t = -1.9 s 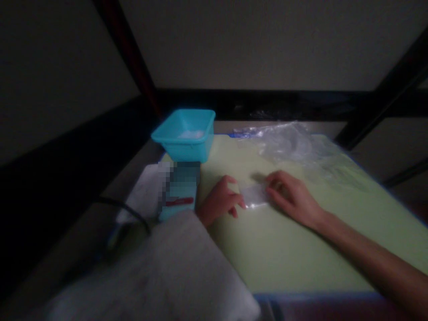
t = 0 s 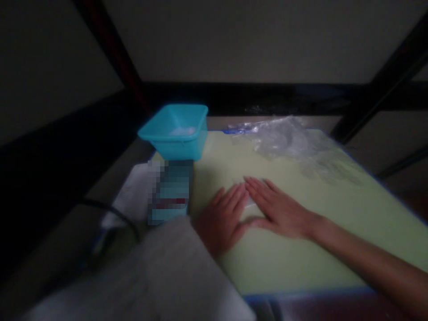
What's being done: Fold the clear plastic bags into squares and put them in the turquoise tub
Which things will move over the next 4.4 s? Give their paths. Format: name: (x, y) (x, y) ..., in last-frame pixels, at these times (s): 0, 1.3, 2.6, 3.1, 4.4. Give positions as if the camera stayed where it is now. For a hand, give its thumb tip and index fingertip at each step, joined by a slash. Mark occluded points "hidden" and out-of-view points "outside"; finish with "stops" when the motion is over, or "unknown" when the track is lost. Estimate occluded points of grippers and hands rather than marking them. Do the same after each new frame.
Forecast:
left hand: (252, 225)/(249, 196) (246, 227)/(255, 202) (248, 224)/(252, 199) (246, 223)/(252, 200) (244, 219)/(249, 195)

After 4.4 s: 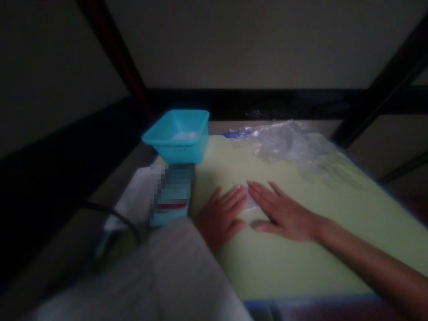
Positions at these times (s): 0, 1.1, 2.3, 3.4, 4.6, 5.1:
folded clear plastic bag: (249, 198) (251, 196) (254, 206) (254, 217) (252, 206) (256, 213)
left hand: (244, 223)/(249, 199) (239, 212)/(247, 207) (241, 200)/(239, 217) (244, 204)/(242, 216) (243, 197)/(239, 204) (250, 212)/(246, 214)
right hand: (256, 232)/(247, 190) (267, 207)/(267, 210) (270, 193)/(272, 198) (259, 210)/(252, 202) (258, 201)/(252, 194) (260, 200)/(254, 194)

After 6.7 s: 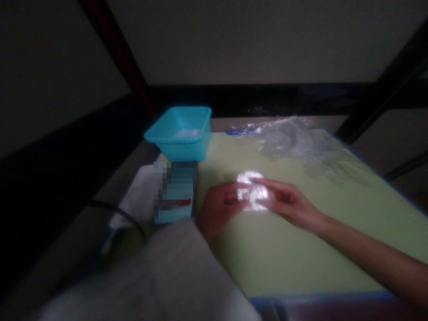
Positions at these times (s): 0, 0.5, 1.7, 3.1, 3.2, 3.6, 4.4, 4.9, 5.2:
folded clear plastic bag: (252, 191) (255, 193) (256, 193) (254, 193) (254, 193) (256, 192) (259, 192) stops
left hand: (251, 204)/(250, 188) (254, 206)/(253, 190) (253, 207)/(252, 186) (252, 207)/(247, 177) (251, 208)/(246, 176) (245, 191)/(231, 157) (183, 150)/(173, 150) stops
right hand: (262, 208)/(253, 182) (259, 206)/(250, 184) (259, 205)/(253, 191) (257, 205)/(251, 183) (257, 206)/(250, 183) (258, 201)/(253, 182) (261, 200)/(256, 181) stops

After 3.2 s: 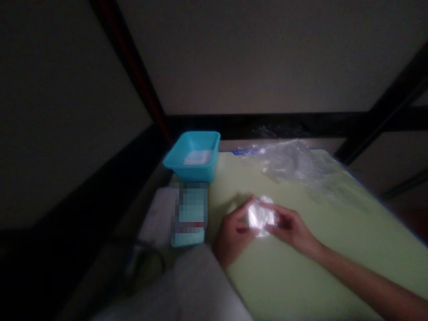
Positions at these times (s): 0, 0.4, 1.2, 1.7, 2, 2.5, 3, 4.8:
folded clear plastic bag: (261, 217) (263, 215) (266, 215) (267, 215) (267, 216) (267, 215) hidden (257, 181)
turquoise plastic tub: (194, 156) (194, 156) (194, 156) (196, 156) (197, 155) (206, 147) (243, 157) hidden
left hand: (260, 232)/(254, 198) (254, 216)/(241, 184) (198, 175)/(189, 176) (197, 173)/(189, 174) (199, 174)/(191, 174) (199, 171)/(196, 177) (213, 178)/(207, 177) unknown
right hand: (265, 230)/(258, 207) (265, 225)/(260, 205) (268, 223)/(263, 203) stops

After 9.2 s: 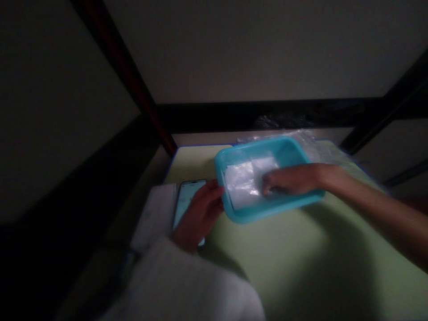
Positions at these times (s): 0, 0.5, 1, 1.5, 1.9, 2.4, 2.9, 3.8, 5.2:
folded clear plastic bag: (266, 180) (265, 181) (265, 180) (230, 149) (216, 149) (210, 150) stops
turquoise plastic tub: hidden hidden (265, 175) (226, 148) (208, 145) (202, 148) stops
loose clear plastic bag: hidden hidden hidden hidden hidden hidden hidden (296, 160) (275, 216)
right hand: (281, 191)/(267, 199) (279, 189)/(261, 192) (279, 168)/(254, 166) (309, 171)/(295, 162) (312, 193)/(300, 184) (308, 196)/(295, 189) (313, 199)/(301, 193) (296, 177)/(288, 159) (285, 210)/(278, 194)

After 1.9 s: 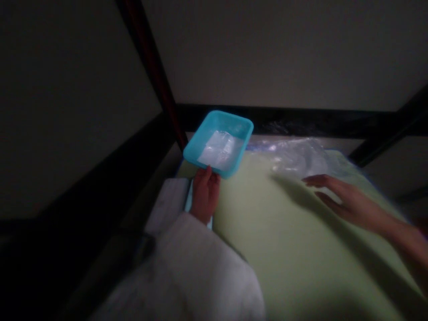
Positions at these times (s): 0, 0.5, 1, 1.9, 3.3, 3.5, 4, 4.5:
loose clear plastic bag: hidden hidden hidden (303, 165) (279, 218) (279, 218) (276, 216) (289, 206)
left hand: (214, 165)/(209, 169) (212, 164)/(208, 170) (214, 168)/(208, 166) (280, 229)/(278, 229) (263, 211)/(258, 207) (262, 210)/(260, 208) (255, 198)/(257, 206) (254, 194)/(269, 204)
right hand: (318, 197)/(306, 188) (314, 201)/(301, 193) (319, 205)/(307, 199) (303, 182)/(296, 164) (290, 212)/(283, 197) (283, 214)/(282, 196) (284, 220)/(283, 198) (314, 209)/(306, 199)

